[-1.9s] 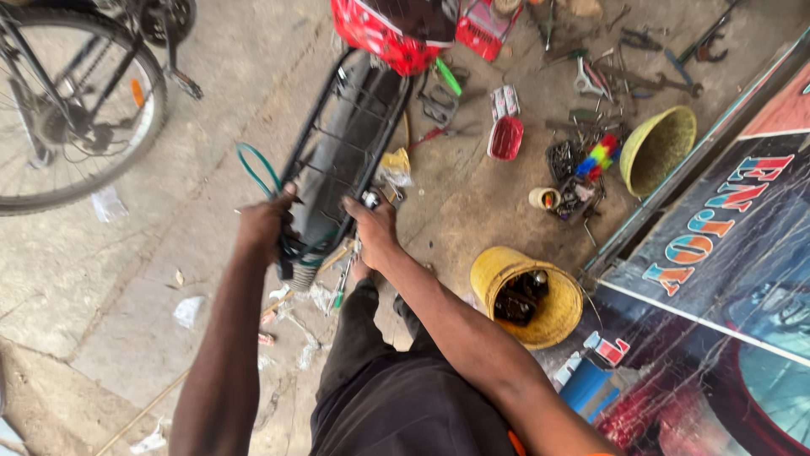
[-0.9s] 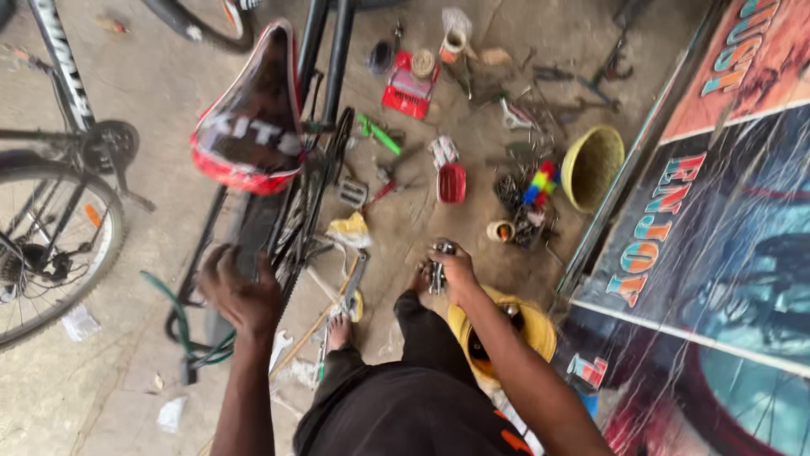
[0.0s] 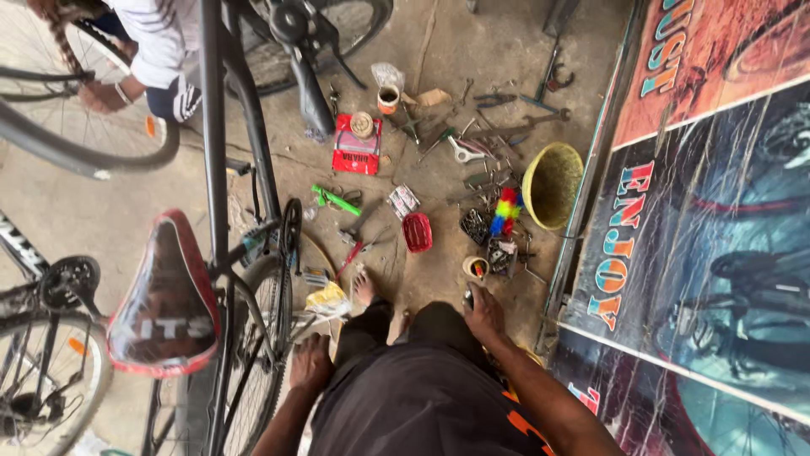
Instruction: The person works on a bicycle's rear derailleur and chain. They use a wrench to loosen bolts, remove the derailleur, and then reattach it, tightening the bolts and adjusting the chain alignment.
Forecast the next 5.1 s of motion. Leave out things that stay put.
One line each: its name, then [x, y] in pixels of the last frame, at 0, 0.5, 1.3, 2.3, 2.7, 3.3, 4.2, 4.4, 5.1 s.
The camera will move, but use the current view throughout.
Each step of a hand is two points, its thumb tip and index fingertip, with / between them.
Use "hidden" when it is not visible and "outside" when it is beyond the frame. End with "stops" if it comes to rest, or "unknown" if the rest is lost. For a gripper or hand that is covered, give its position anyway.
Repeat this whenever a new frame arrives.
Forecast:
black bicycle: [247, 234] [247, 234] [247, 234] [247, 234] [221, 92] [202, 85] [195, 170] [193, 189] [193, 189]
black brake arm: [468, 299] [423, 285] [435, 197] [407, 128] [409, 136] [407, 130] [408, 127] [407, 123] [389, 107]
worn metal cylinder: [362, 124] [362, 124] [362, 124] [380, 122] [366, 139] stops
left hand: [328, 352]/[328, 337] [337, 314]/[338, 304] [399, 236]/[399, 220] [375, 95]/[361, 98] [285, 31]/[265, 20] [303, 12]/[286, 14] unknown
right hand: [461, 297]/[468, 275] [417, 286]/[417, 265] [430, 202]/[429, 191] [411, 134]/[405, 123] [413, 138]/[404, 127] [409, 134]/[403, 123] [410, 132]/[403, 120] [410, 129]/[404, 116] [389, 113]/[385, 100]

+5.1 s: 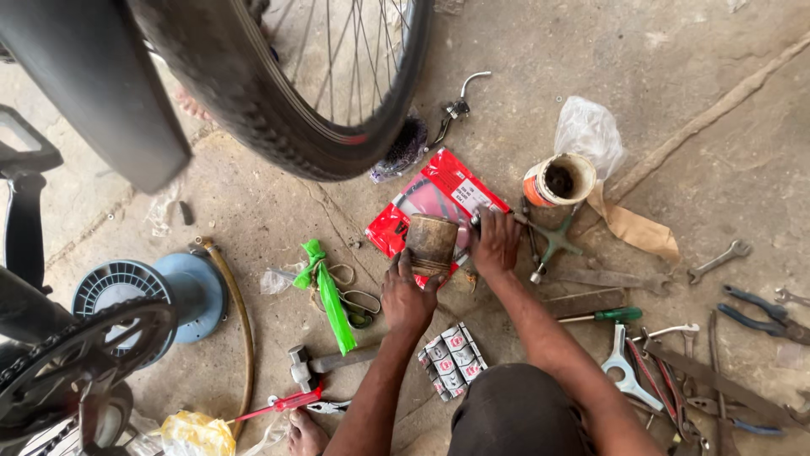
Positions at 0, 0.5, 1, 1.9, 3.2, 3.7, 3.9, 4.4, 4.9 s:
black brake arm: [477, 222] [470, 191] [422, 131] [430, 121] [424, 120] [437, 122] [473, 140] [395, 197] [335, 322]
pinkish rag: hidden hidden hidden hidden hidden hidden [371, 193] [337, 206] [360, 212]
left hand: [440, 279]/[402, 248] [379, 235]/[364, 224] [350, 66]/[346, 47] outside [319, 49]/[318, 42] [348, 178]/[353, 183] [371, 195]/[369, 191] [336, 210]/[370, 203] [314, 295]/[347, 298]
right hand: [470, 229]/[480, 207] [463, 192]/[476, 173] [423, 144]/[432, 117] [430, 129]/[439, 108] [421, 131]/[433, 110] [436, 141]/[445, 117] [479, 156]/[484, 139] [428, 182]/[423, 172] [510, 96]/[524, 70]

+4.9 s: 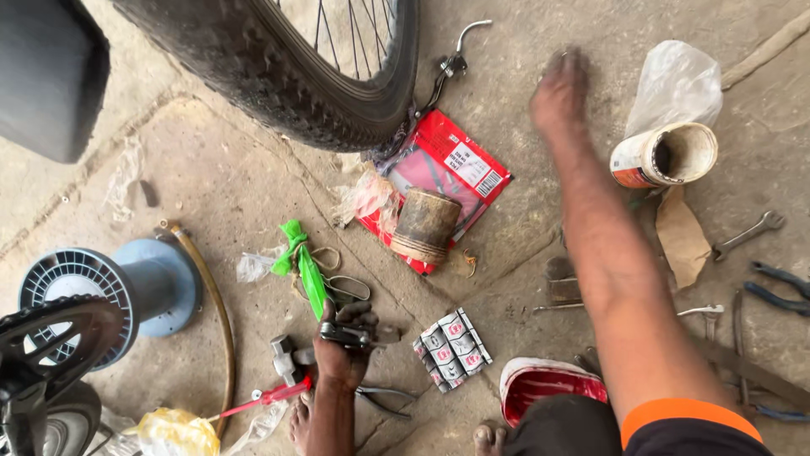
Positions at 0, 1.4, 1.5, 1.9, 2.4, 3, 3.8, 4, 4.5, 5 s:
black brake arm: [348, 334] [201, 330] [187, 322] [318, 241] [470, 148] [489, 268] outside outside outside outside
blue plastic spool: [108, 298] [162, 271] [156, 270] [236, 394] outside outside outside stops
left hand: [325, 305]/[361, 308] [153, 319]/[172, 316] [150, 317]/[166, 313] [223, 440]/[237, 445] outside outside outside outside outside outside
right hand: [541, 83]/[560, 54] [455, 144]/[461, 137] [455, 144]/[462, 137] [457, 142]/[464, 138] [462, 150]/[471, 136] [491, 259]/[490, 260] outside outside outside outside

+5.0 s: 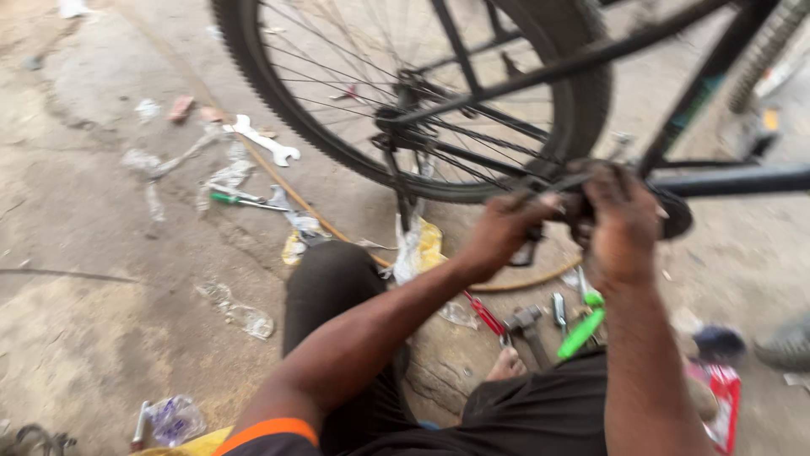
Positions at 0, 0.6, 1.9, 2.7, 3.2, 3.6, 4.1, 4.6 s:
black bicycle: [645, 165] [645, 165] [645, 165] [626, 185] [642, 178] stops
black brake arm: [576, 196] [582, 223] [596, 252] [613, 237] [594, 252] [594, 248] [570, 257] [535, 260]
left hand: [550, 197]/[553, 216] [538, 224]/[561, 261] [490, 267]/[497, 264] [528, 248]/[526, 234] [549, 251]/[549, 255] [583, 279]/[582, 244] [564, 270]/[569, 245] [553, 260]/[545, 261]
right hand: [598, 164]/[581, 163] [593, 221]/[587, 223] [600, 243]/[596, 251] [621, 229]/[612, 234] [593, 246]/[592, 254] [606, 235]/[595, 241] [578, 230]/[557, 235] [510, 256]/[499, 250]

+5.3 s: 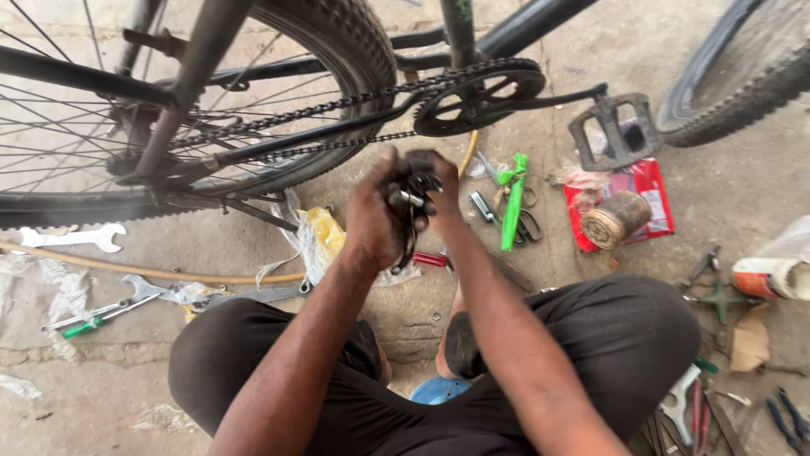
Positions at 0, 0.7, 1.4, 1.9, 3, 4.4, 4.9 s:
black brake arm: [405, 215] [369, 201] [377, 175] [368, 193] [384, 183] [384, 198] [408, 183]
left hand: [382, 154]/[421, 166] [355, 149]/[395, 159] [348, 161]/[378, 156] [340, 157]/[374, 163] [336, 146]/[375, 166] [353, 157]/[403, 184] [378, 150]/[427, 170]
right hand: [414, 163]/[406, 162] [431, 155]/[421, 158] [384, 237]/[393, 223] [388, 189]/[385, 197] [393, 212]/[391, 203] [445, 163]/[437, 146] [568, 130]/[563, 94]

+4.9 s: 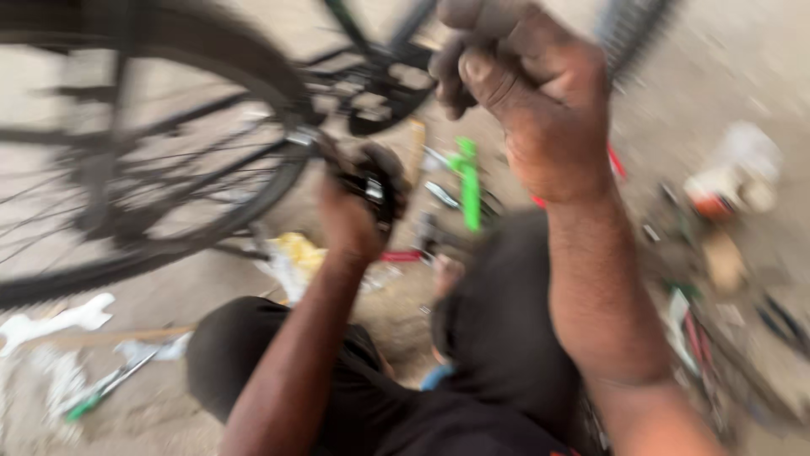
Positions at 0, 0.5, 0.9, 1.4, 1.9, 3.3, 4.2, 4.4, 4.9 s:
black brake arm: [361, 177] [433, 217] [493, 214] [503, 217] [639, 294] [567, 270] [109, 263] [230, 264] [90, 261]
left hand: [322, 154]/[376, 160] [417, 166]/[469, 217] [466, 169]/[516, 225] [479, 173]/[527, 227] [632, 249]/[665, 294] [541, 203]/[587, 261] [68, 252]/[124, 244] [210, 249]/[237, 261] [47, 240]/[112, 241]
right hand: [464, 83]/[448, 49] [612, 329]/[600, 303] [594, 369]/[581, 331] [589, 365]/[586, 336] [612, 358]/[600, 349] [622, 325]/[599, 287] [121, 240]/[47, 181] [115, 221]/[24, 155] [135, 207]/[61, 130]

